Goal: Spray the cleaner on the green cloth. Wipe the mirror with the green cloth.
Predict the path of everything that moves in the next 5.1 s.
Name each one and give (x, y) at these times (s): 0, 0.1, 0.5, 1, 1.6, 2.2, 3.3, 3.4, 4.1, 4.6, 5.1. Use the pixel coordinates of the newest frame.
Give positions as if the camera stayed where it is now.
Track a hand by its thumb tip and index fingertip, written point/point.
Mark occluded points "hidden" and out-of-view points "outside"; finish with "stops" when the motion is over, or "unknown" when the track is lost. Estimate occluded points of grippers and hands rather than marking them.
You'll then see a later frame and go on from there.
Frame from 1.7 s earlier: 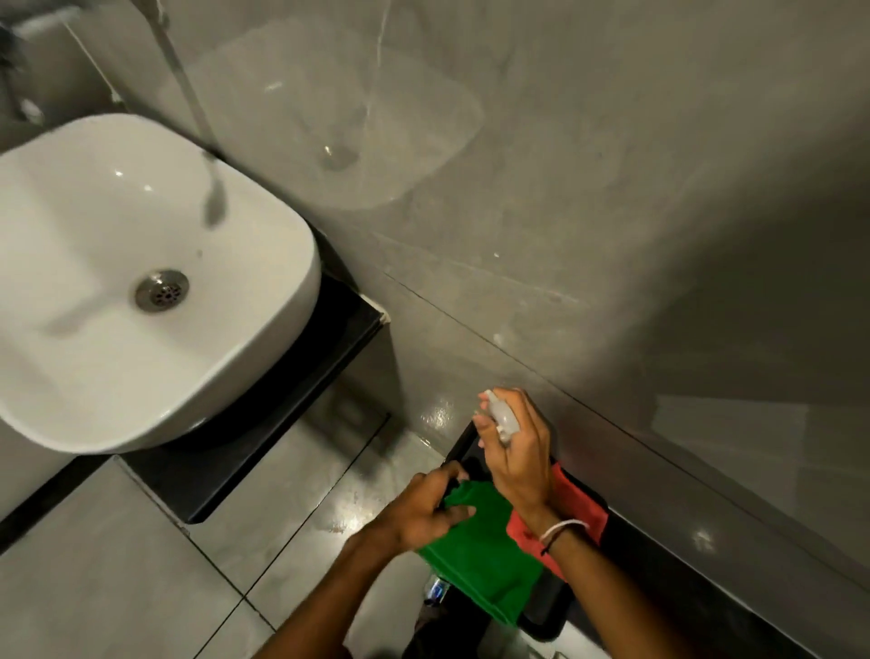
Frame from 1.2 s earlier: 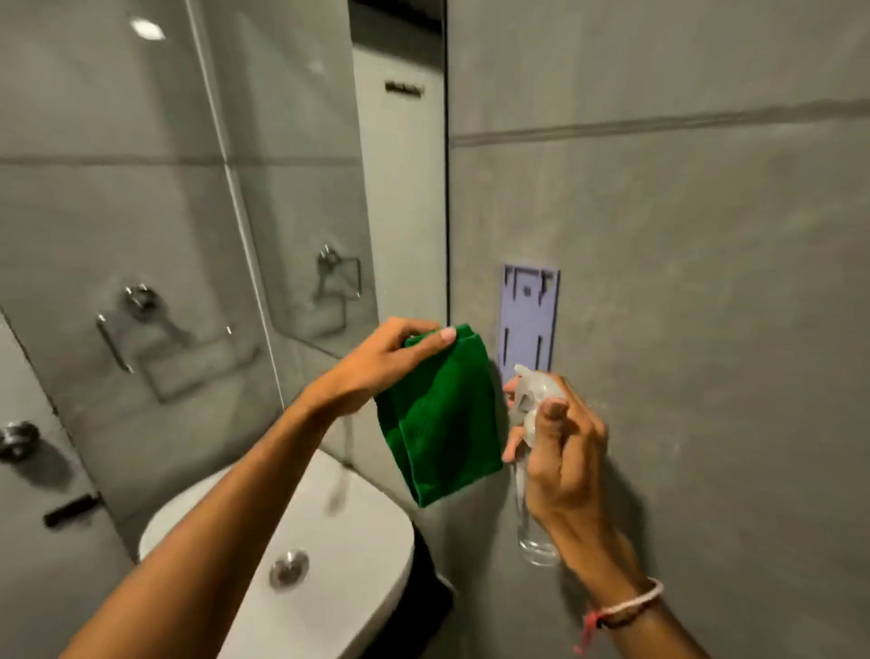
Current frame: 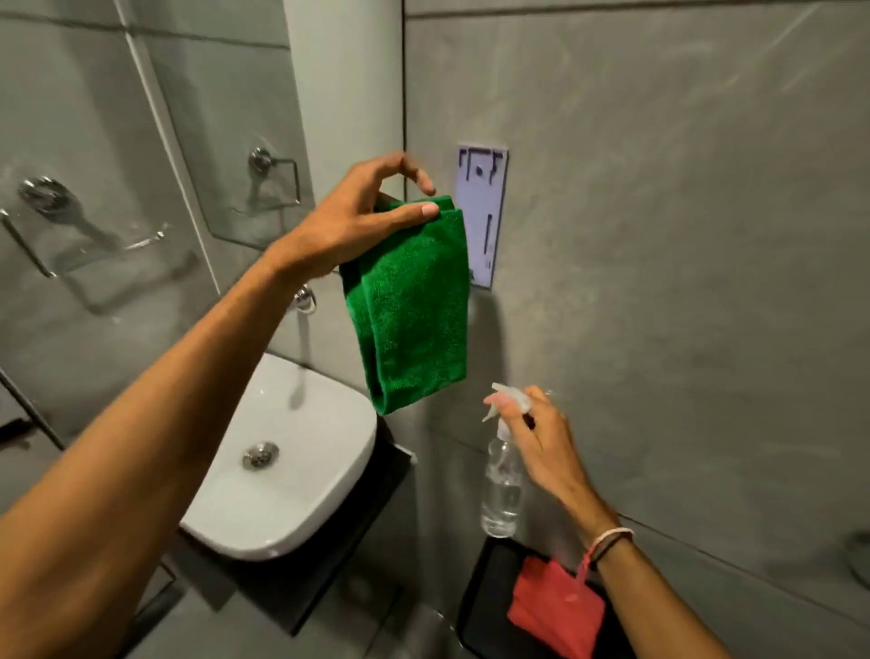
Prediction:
clear spray bottle: (503, 476) (504, 500) (519, 540) (516, 526) stops
green cloth: (411, 306) (416, 344) (426, 410) (423, 383) (248, 47) outside outside outside outside outside (690, 145)
left hand: (436, 213)/(428, 195) (440, 253)/(432, 237) (432, 342)/(425, 333) (431, 313)/(423, 304) (198, 35)/outside outside outside outside outside outside (604, 152)/(598, 158)
right hand: (497, 395)/(486, 407) (499, 440)/(493, 444) (514, 506)/(511, 498) (459, 399)/(460, 373) outside/(313, 17) outside outside outside outside outside (830, 66)/(752, 85)

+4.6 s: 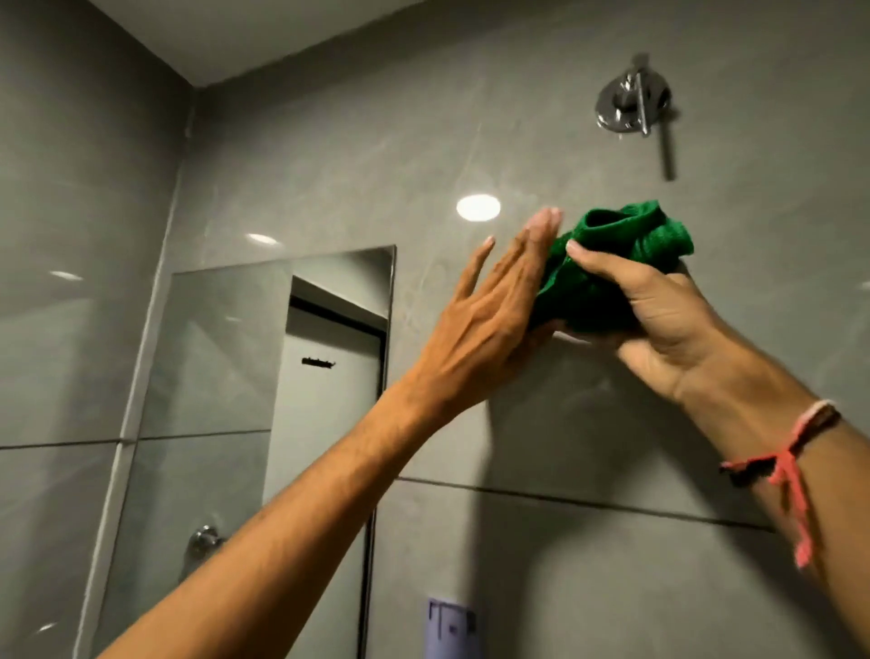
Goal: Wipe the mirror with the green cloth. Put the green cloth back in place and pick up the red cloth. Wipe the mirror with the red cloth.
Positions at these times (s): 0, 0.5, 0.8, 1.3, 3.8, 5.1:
green cloth: (609, 265) outside outside hidden hidden hidden
red cloth: outside outside outside outside (138, 597) outside
left hand: (555, 313)/(534, 221) outside outside unknown
right hand: (567, 251)/(569, 242) outside/(718, 643) outside unknown

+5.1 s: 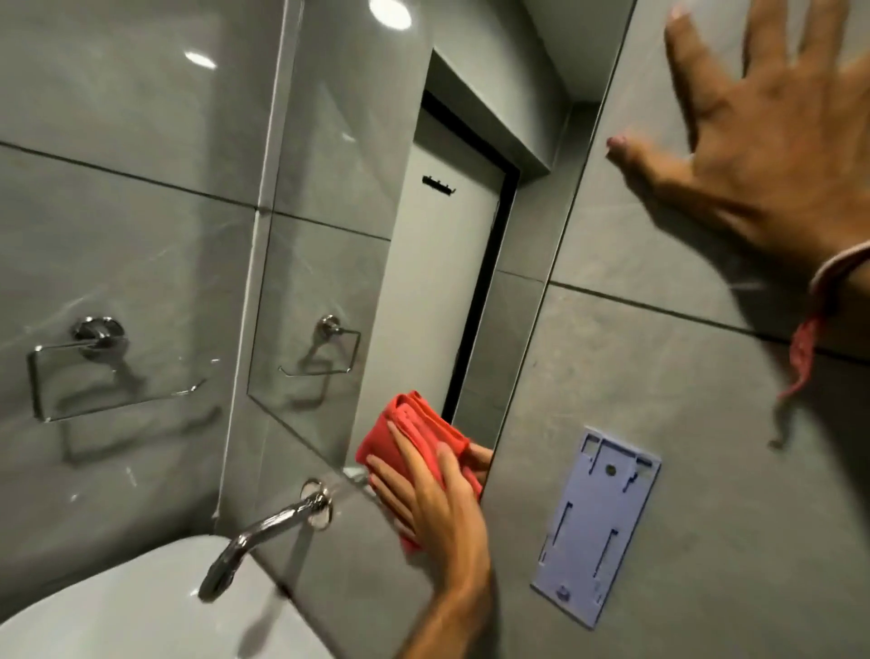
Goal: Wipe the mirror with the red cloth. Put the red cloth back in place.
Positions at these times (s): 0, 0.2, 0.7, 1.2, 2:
red cloth: (419, 455) (474, 343) outside outside outside
left hand: (437, 447)/(386, 431) (522, 322)/(459, 294) outside outside outside
right hand: (616, 144)/(691, 17) (657, 70)/outside unknown

